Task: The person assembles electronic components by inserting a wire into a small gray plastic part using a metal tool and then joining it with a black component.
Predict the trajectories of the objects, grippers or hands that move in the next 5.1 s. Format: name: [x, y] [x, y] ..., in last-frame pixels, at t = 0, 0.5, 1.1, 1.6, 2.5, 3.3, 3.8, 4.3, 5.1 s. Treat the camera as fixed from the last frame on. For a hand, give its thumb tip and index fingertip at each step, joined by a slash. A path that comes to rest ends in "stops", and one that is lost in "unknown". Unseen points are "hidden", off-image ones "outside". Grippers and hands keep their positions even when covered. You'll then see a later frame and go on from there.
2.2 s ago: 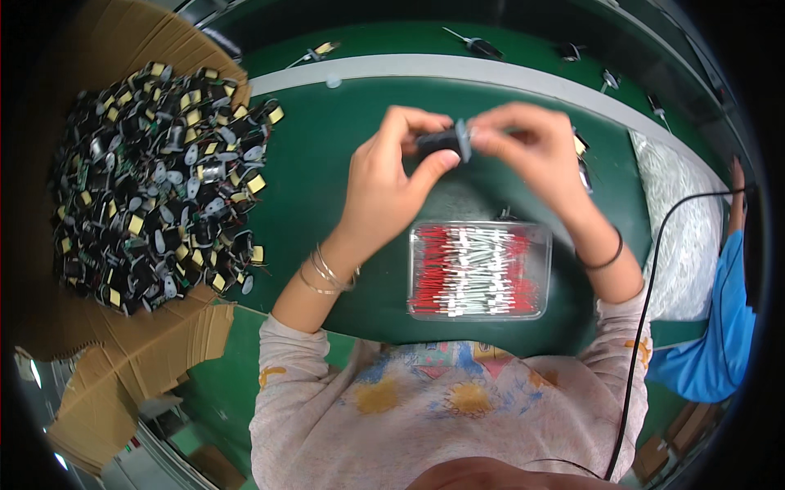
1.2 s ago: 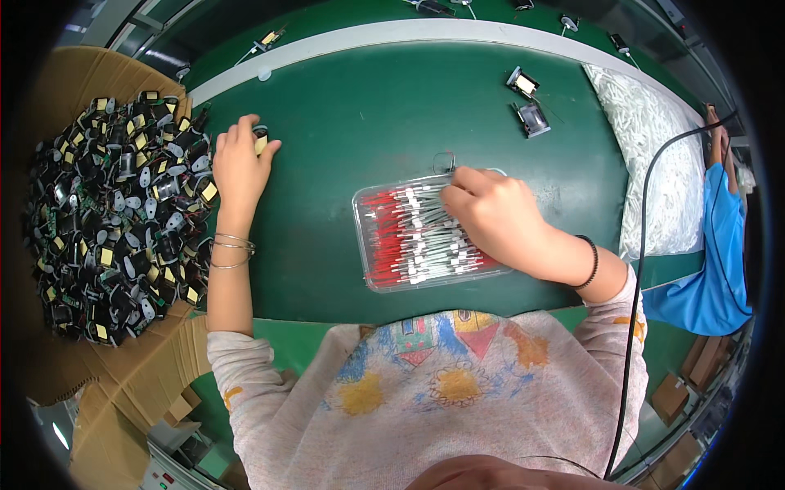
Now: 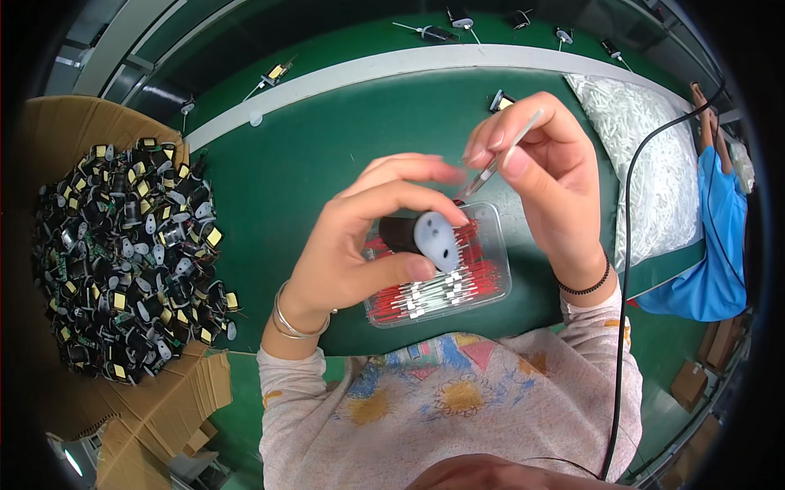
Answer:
black component with gray cap: [420, 238] [412, 255] [386, 252] [438, 235] [443, 230] [464, 242] [440, 225] [432, 237] [424, 13]
white-sleeved stem with red wires: [497, 162] [490, 190] [556, 157] [529, 225] [520, 273] [497, 250] [474, 217] [460, 229] hidden
left hand: [442, 276]/[446, 207] [439, 294]/[454, 229] [432, 280]/[436, 208] [443, 263]/[437, 206] [426, 238]/[420, 213] [439, 256]/[430, 214] [424, 239]/[405, 228] [426, 244]/[409, 228] [214, 172]/[189, 169]
right hand: [507, 152]/[505, 140] [471, 207]/[468, 186] [582, 166]/[578, 140] [559, 225]/[566, 213] [520, 304]/[530, 289] [492, 260]/[489, 246] [491, 223]/[477, 211] [471, 223]/[468, 220] [454, 13]/[448, 11]

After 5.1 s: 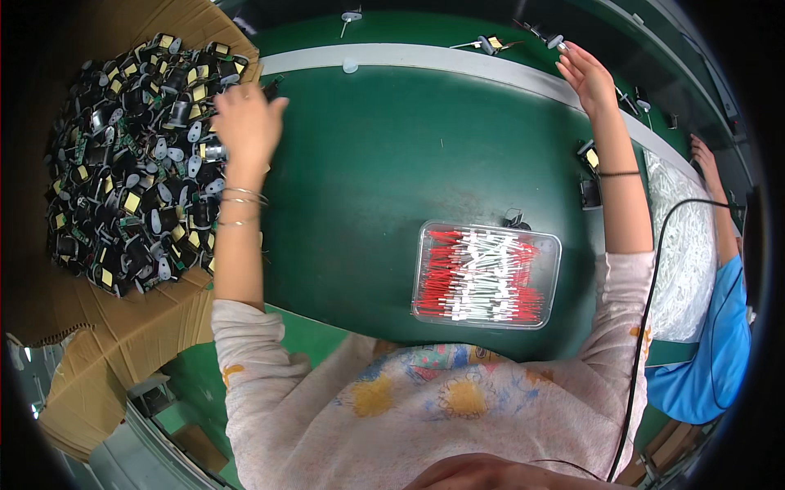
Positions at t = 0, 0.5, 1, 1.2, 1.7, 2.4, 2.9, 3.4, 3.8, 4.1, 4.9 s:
black component with gray cap: [548, 38] [583, 80] stops
black component with gray cap: hidden hidden [431, 130] [483, 250] [507, 285] [514, 283] [538, 235] [535, 237] stops
white-sleeved stem with red wires: hidden hidden hidden [555, 247] [576, 253] [577, 265] [628, 301] [604, 288] [587, 296] [581, 299] [587, 292]
left hand: [286, 101]/[259, 89] [244, 105]/[228, 94] [443, 164]/[435, 100] [470, 289]/[497, 237] [494, 328]/[528, 277] [502, 329]/[530, 274] [538, 251]/[557, 213] [532, 249]/[553, 222] [525, 237]/[552, 217] stops
right hand: [570, 49]/[564, 44] [538, 202]/[528, 189] [510, 269]/[507, 253] [552, 261]/[558, 240] [562, 265]/[566, 254] [574, 271]/[578, 255] [615, 302]/[646, 287] [599, 284]/[625, 279] [586, 296]/[608, 290] [579, 299]/[598, 295] [587, 296]/[608, 286]

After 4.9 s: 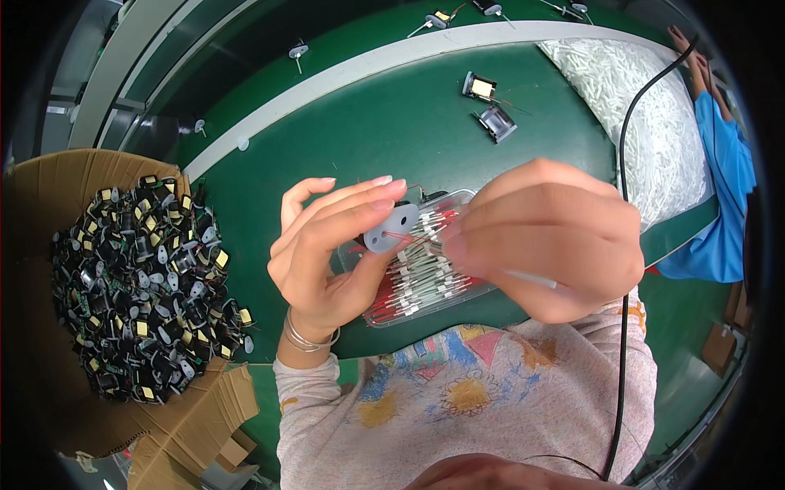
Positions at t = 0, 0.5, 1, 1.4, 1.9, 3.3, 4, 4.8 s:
black component with gray cap: [389, 228] [385, 228] [384, 230] [383, 232] hidden [402, 253] [390, 246] [334, 194]
white-sleeved stem with red wires: [456, 252] [442, 259] [443, 262] [442, 267] [440, 267] [426, 256] hidden hidden
right hand: [475, 251]/[464, 237] [470, 272]/[461, 254] [470, 286]/[459, 259] [469, 294]/[456, 264] [470, 291]/[453, 263] [453, 272]/[438, 261] [435, 241]/[423, 234] [381, 185]/[378, 180]

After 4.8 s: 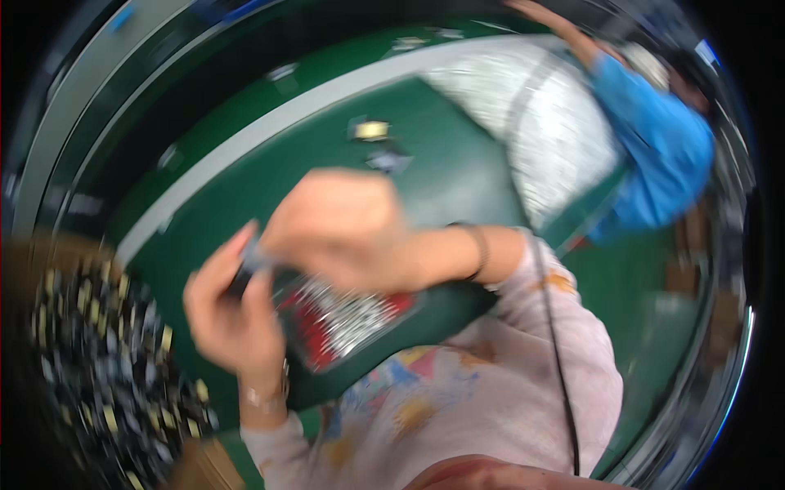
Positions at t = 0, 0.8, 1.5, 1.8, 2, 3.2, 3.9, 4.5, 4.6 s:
black component with gray cap: [247, 266] hidden hidden [210, 150] stops
black component with gray cap: hidden hidden [152, 271] [184, 289] [253, 316] [307, 304] [309, 314] [311, 307] [312, 306]
white-sleeved stem with red wires: hidden hidden hidden [329, 285] [330, 269] [389, 303] [382, 311] [362, 323] [369, 303]
left hand: [264, 270]/[232, 256] [146, 293]/[131, 289] [157, 273]/[146, 260] [182, 306]/[180, 261] [273, 345]/[260, 295] [339, 316]/[300, 275] [342, 327]/[301, 285] unknown
right hand: [285, 249]/[281, 245] [286, 195]/[268, 179] [355, 310]/[344, 302] [357, 286]/[346, 279] [350, 261]/[341, 256] [379, 312]/[370, 280] [378, 325]/[365, 293] [381, 319]/[363, 312] [377, 307]/[354, 296]

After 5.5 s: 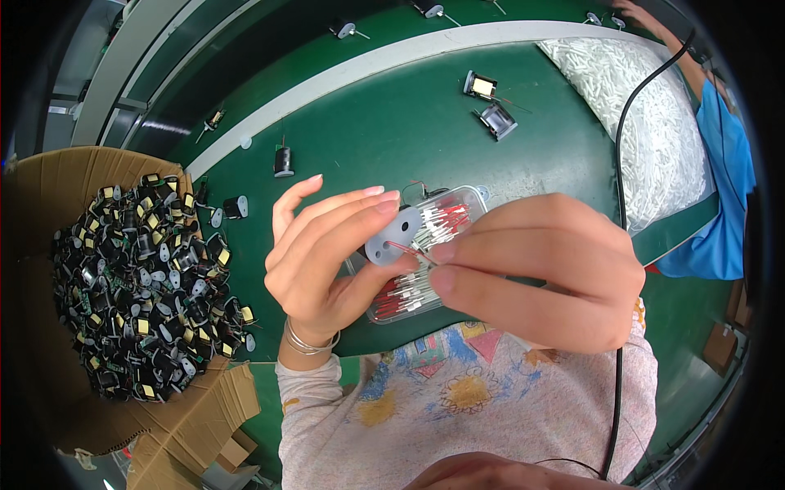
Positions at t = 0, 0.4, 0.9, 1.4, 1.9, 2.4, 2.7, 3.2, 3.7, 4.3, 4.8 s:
black component with gray cap: [391, 236] [390, 236] [389, 235] [387, 234] [383, 231] [379, 228] [394, 241] [385, 268] [391, 251] [389, 250] [434, 125]
white-sleeved stem with red wires: [434, 262] [428, 264] [442, 261] [424, 261] [421, 262] [411, 261] [413, 245] [407, 283] [413, 252] [414, 249] hidden
right hand: [469, 293]/[454, 267] [467, 292]/[452, 269] [472, 283]/[453, 259] [460, 302]/[443, 263] [460, 294]/[439, 263] [448, 303]/[429, 268] [437, 257]/[422, 247] [469, 292]/[442, 276] [461, 252]/[440, 245] [453, 248]/[421, 236] [459, 114]/[448, 103]

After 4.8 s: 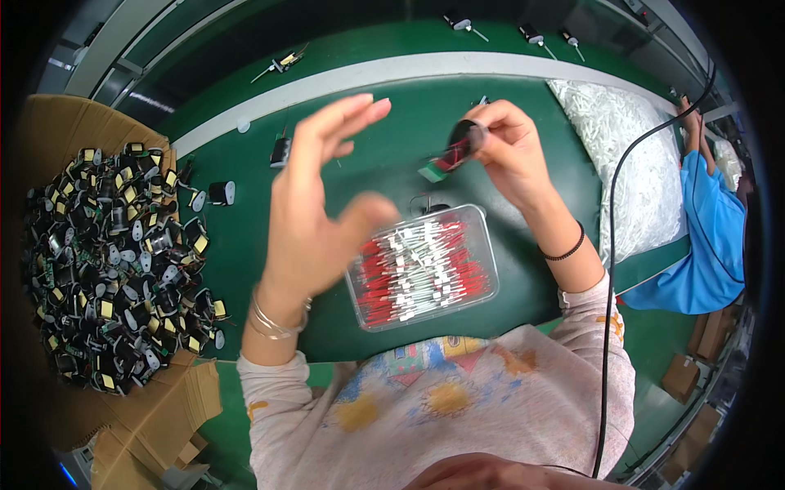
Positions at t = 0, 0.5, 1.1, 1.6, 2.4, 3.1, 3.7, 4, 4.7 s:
black component with gray cap: [461, 145] [570, 125] [422, 27] stops
black component with gray cap and yellow patch: [480, 104] [476, 117] [311, 172] [307, 163] [374, 218] [382, 231] [381, 236] stops
black component with gray cap: [493, 154] [482, 156] [350, 175] stops
white-sleeved stem with red wires: hidden hidden hidden [407, 251] [485, 277] [449, 278] [446, 281] [455, 261] [433, 280]
left hand: [417, 205]/[363, 106] [476, 186]/[497, 162] [302, 190]/[314, 161] [316, 156]/[311, 143] [397, 221]/[362, 189] [375, 228]/[376, 205] [380, 234]/[373, 214] stops
right hand: [479, 138]/[471, 125] [566, 111]/[557, 112] [464, 34]/[471, 18] [415, 266]/[419, 243] [467, 283]/[504, 259] [445, 279]/[470, 264] [448, 284]/[466, 267] [452, 268]/[465, 245] [457, 291]/[460, 277]

